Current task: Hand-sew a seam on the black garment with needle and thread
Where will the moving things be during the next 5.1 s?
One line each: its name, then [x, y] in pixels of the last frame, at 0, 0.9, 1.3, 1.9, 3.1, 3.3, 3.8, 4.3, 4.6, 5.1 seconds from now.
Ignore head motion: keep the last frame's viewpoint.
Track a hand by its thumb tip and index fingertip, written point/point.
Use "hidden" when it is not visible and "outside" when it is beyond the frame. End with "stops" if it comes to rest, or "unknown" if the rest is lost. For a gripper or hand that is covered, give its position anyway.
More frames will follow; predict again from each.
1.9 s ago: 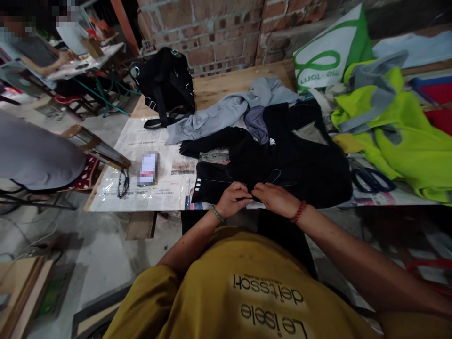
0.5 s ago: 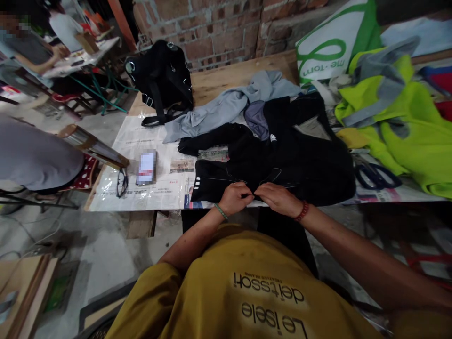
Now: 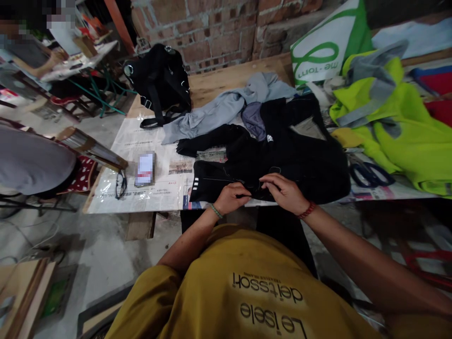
sewing needle with thread: [261, 184] [254, 193] [252, 191] [250, 196] [250, 192] [248, 191] [248, 190] [247, 186] [247, 186] [249, 191]
left hand: [252, 197]/[253, 198] [251, 203]/[254, 204] [251, 196]/[251, 196] [250, 195]/[250, 197] [248, 192]/[249, 194] [248, 192]/[248, 194] stops
right hand: [267, 184]/[258, 182] [255, 190]/[254, 195] [255, 187]/[252, 190] [256, 203]/[251, 200] [253, 192]/[251, 194] [252, 192]/[249, 194] [251, 191]/[249, 193] [251, 188]/[249, 190] [249, 188]/[247, 191] [251, 192]/[250, 192]

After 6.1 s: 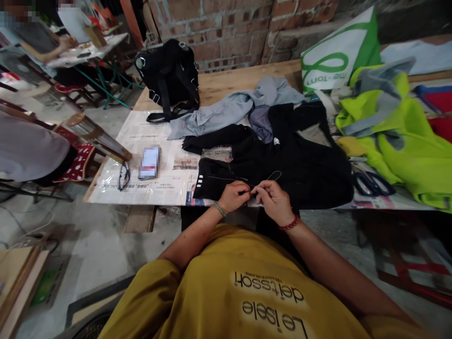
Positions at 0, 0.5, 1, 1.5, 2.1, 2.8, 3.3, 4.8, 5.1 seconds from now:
sewing needle with thread: [253, 192] [254, 191] [257, 171] [297, 131] [314, 108] [290, 176] stops
left hand: [251, 192]/[253, 195] [251, 194]/[253, 197] [253, 194]/[252, 198] [254, 194]/[252, 197] [254, 193]/[253, 197] [258, 201]/[258, 200] [204, 193]/[215, 185] [250, 198]/[249, 199] [248, 192]/[247, 192]
right hand: [258, 189]/[257, 189] [258, 185]/[258, 186] [262, 170]/[261, 168] [299, 143]/[288, 142] [320, 111]/[310, 107] [293, 179]/[286, 173] [293, 180]/[286, 175] stops

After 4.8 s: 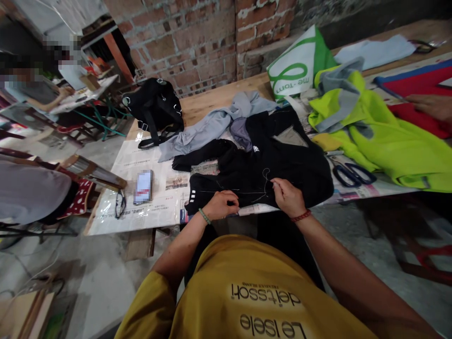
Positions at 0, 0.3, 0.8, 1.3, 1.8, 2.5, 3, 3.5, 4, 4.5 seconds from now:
sewing needle with thread: [270, 182] [271, 182] [292, 189] [270, 232] [244, 204] stops
left hand: [239, 207]/[238, 208] [236, 201]/[235, 202] [234, 201]/[236, 200] [235, 201]/[239, 195] [236, 202]/[241, 198] [235, 202]/[242, 201] [234, 202]/[242, 203] [236, 205]/[243, 206] [238, 201]/[239, 194] [239, 202]/[240, 202]
right hand: [275, 185]/[269, 181] [276, 184]/[271, 180] [316, 177]/[314, 172] [262, 206]/[257, 205] [247, 210]/[243, 209] stops

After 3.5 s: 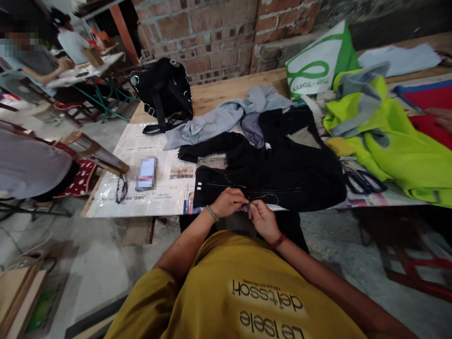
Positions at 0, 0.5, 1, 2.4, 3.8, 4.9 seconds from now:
sewing needle with thread: [249, 203] [249, 203] [250, 203] [248, 200] [268, 185] [247, 187]
left hand: [243, 201]/[249, 203] [245, 197]/[247, 190] [246, 198]/[247, 198] [246, 199]/[250, 198] [245, 197]/[250, 195] [243, 198]/[243, 197]
right hand: [251, 205]/[249, 209] [251, 204]/[248, 207] [251, 205]/[248, 207] [250, 203]/[248, 205] [269, 190]/[265, 191] [250, 187]/[248, 187]

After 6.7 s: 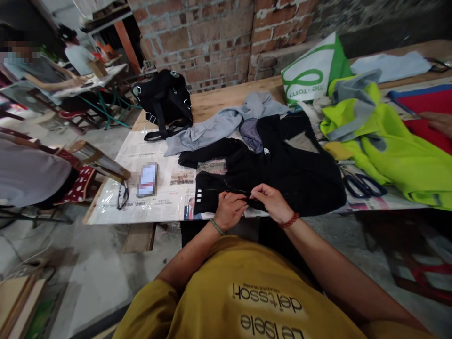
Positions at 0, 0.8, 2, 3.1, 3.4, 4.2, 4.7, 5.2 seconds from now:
sewing needle with thread: [249, 195] [249, 195] [249, 191] [243, 195] [253, 180] [244, 177] [280, 137] [275, 186]
right hand: [251, 192]/[252, 194] [250, 192]/[252, 195] [249, 185]/[251, 188] [243, 190]/[246, 192] [251, 174]/[255, 177] [248, 183]/[243, 183] [280, 148]/[271, 149] [279, 193]/[274, 189]

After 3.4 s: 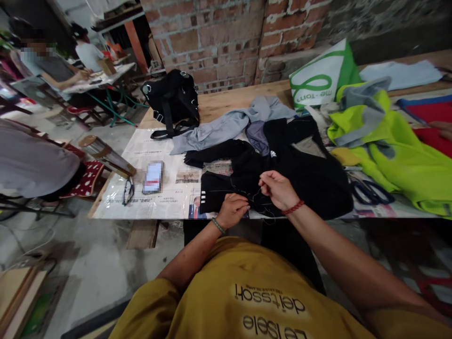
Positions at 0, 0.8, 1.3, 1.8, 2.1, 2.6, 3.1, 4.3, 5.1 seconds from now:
sewing needle with thread: [259, 182] [251, 178] [288, 139] [281, 189] [289, 184] [289, 184] [290, 183] [250, 197] [250, 197]
left hand: [250, 207]/[250, 208] [250, 206]/[250, 207] [249, 206]/[249, 206] [250, 205]/[249, 205] [247, 207]/[245, 206] [243, 204]/[244, 204] [241, 202]/[246, 201] [246, 207]/[251, 207] [249, 207]/[252, 207]
right hand: [258, 175]/[261, 178] [255, 184]/[250, 184] [288, 151]/[279, 151] [284, 195]/[279, 192] [292, 186]/[288, 183] [292, 187]/[288, 183] [294, 186]/[289, 183] [258, 196]/[249, 199] [256, 197]/[249, 200]

